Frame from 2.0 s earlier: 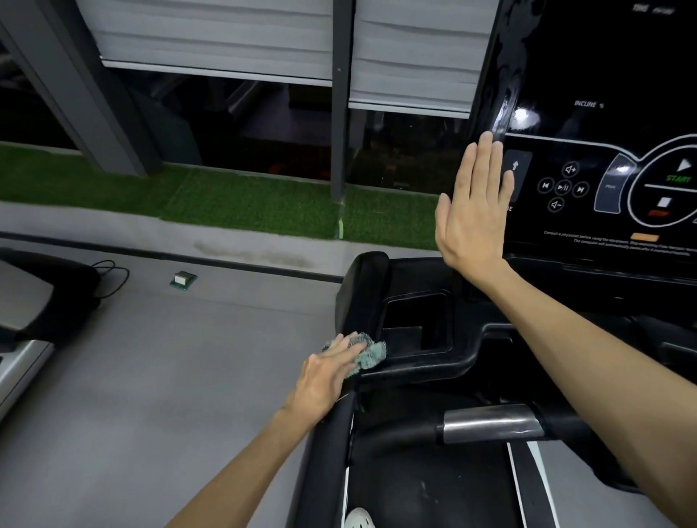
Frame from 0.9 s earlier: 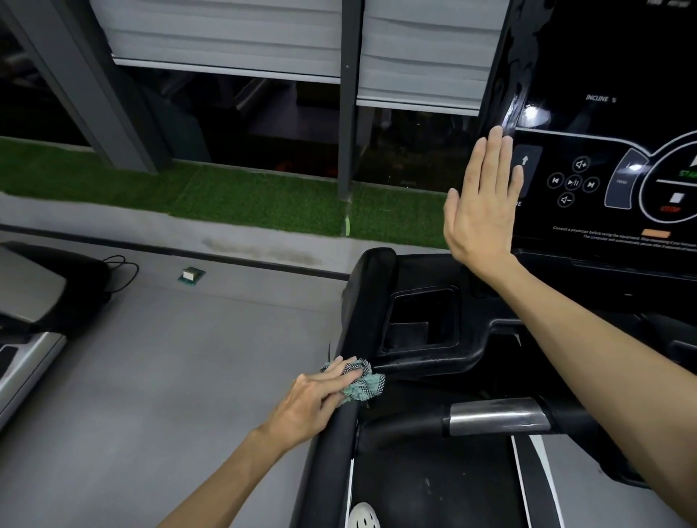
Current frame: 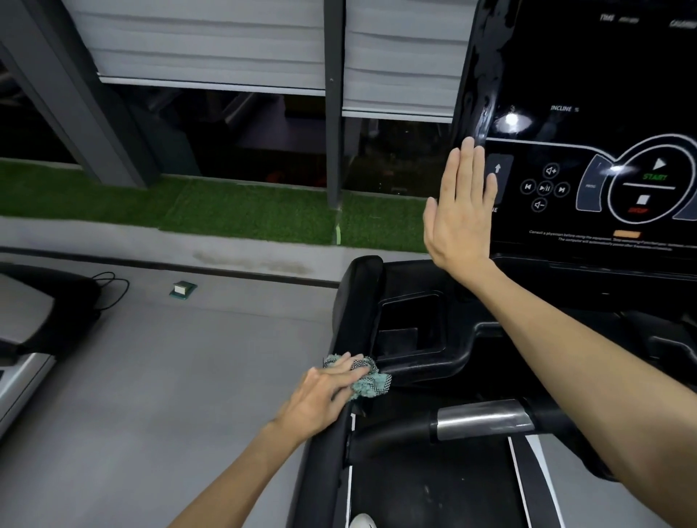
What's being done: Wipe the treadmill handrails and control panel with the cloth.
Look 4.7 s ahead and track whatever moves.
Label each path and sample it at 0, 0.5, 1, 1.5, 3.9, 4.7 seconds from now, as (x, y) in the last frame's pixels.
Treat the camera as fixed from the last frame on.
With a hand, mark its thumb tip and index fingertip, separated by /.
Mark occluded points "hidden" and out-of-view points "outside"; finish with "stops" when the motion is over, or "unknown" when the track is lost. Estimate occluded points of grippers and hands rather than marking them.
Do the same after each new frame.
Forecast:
green patterned cloth: (365, 377) (366, 374) (417, 359) (473, 351) hidden (422, 289)
left hand: (346, 385)/(365, 362) (353, 385)/(369, 360) (409, 374)/(416, 349) (452, 359)/(478, 333) (432, 269)/(436, 259) (419, 294)/(432, 282)

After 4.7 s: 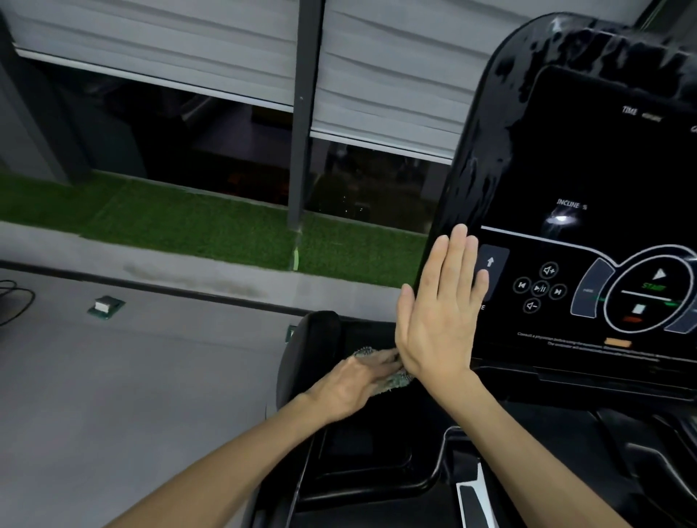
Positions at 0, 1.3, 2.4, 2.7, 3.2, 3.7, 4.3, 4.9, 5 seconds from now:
green patterned cloth: (386, 370) (364, 393) (341, 438) (333, 444) (323, 439) (343, 459) (351, 471) (319, 479) (321, 484)
left hand: (382, 378)/(398, 362) (348, 397)/(371, 373) (341, 360)/(335, 331) (337, 358)/(335, 332) (333, 354)/(334, 334) (337, 356)/(335, 333) stops
right hand: (412, 281)/(451, 234) (408, 284)/(445, 236) (344, 441)/(355, 430) (333, 446)/(336, 445) (330, 431)/(331, 439) (362, 453)/(342, 459) (356, 471)/(353, 477) (322, 491)/(319, 487) (324, 496)/(311, 485)

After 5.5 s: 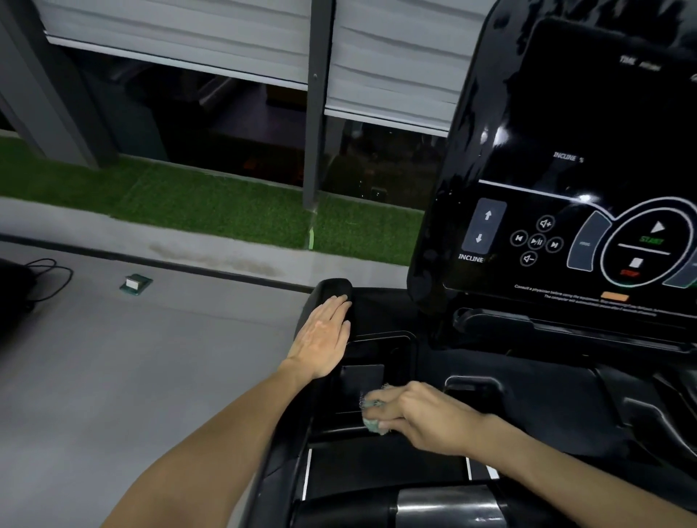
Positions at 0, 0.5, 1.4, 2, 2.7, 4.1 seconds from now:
green patterned cloth: (372, 413) (437, 364) (526, 390) (536, 411) (541, 417) (575, 389)
left hand: (346, 317)/(346, 295) (355, 323)/(347, 298) (586, 296)/(600, 251) (580, 294)/(596, 253) (572, 296)/(591, 252) (571, 296)/(589, 253)
right hand: (378, 419)/(363, 417) (464, 383)/(425, 369) (549, 413)/(506, 382) (556, 426)/(526, 411) (563, 441)/(537, 442) (591, 391)/(562, 383)

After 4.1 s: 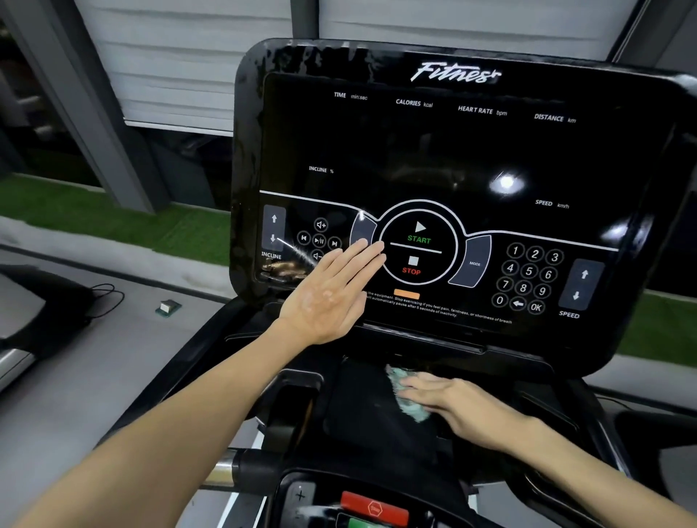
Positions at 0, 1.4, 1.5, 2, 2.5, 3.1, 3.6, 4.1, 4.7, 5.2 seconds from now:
green patterned cloth: (406, 394) (410, 428) (405, 425) (341, 412) (402, 389) (419, 394) (459, 405) (479, 411) (438, 404) (464, 403)
left hand: (360, 291)/(375, 252) (360, 292)/(375, 252) (361, 292)/(376, 253) (357, 292)/(374, 253) (356, 291)/(374, 253) (374, 293)/(387, 252) (519, 331)/(544, 289) (508, 323)/(533, 287) (493, 322)/(521, 287) (537, 315)/(559, 277)
right hand: (424, 398)/(394, 387) (414, 451)/(414, 458) (406, 441)/(403, 446) (345, 435)/(328, 419) (423, 397)/(396, 396) (424, 394)/(409, 376) (460, 407)/(443, 381) (487, 421)/(461, 396) (444, 407)/(441, 412) (475, 406)/(452, 389)

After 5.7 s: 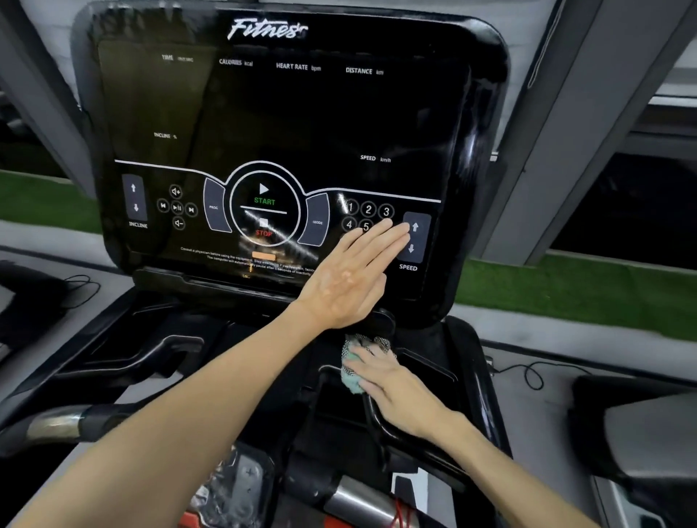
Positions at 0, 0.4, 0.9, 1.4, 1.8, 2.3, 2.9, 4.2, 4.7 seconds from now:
green patterned cloth: (358, 363) (418, 445) (394, 432) (376, 408) (440, 448) (385, 367) (398, 343) (393, 348) (372, 374)
right hand: (364, 374)/(344, 354) (440, 467)/(403, 441) (428, 471)/(379, 461) (372, 429)/(358, 391) (442, 459)/(433, 407) (394, 372)/(394, 338) (412, 355)/(400, 334) (403, 354)/(390, 348) (380, 382)/(351, 360)

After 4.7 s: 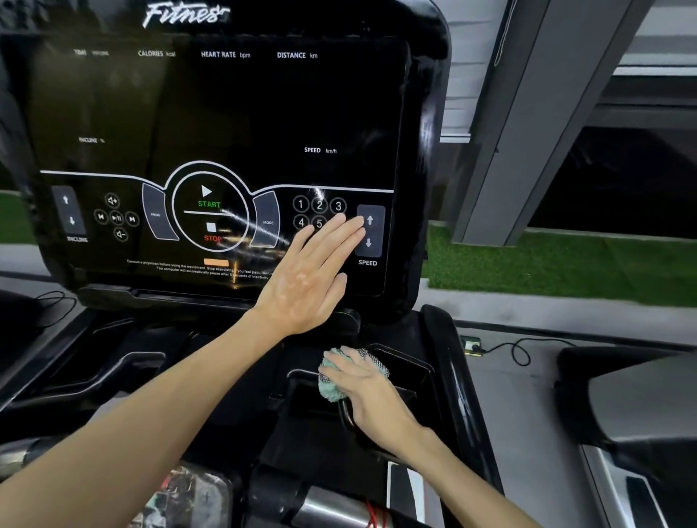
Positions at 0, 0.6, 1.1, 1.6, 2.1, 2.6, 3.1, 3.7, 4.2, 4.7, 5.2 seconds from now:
green patterned cloth: (344, 373) (350, 414) (425, 450) (383, 341) (395, 332) (396, 334) (397, 335) (399, 343) (408, 346) (432, 304) (429, 328)
right hand: (352, 381)/(322, 362) (354, 423)/(323, 403) (444, 460)/(410, 424) (396, 350)/(377, 332) (408, 333)/(393, 327) (402, 303)/(398, 308) (411, 338)/(394, 335) (412, 348)/(391, 333) (432, 357)/(398, 332) (440, 312)/(434, 315) (428, 335)/(418, 322)

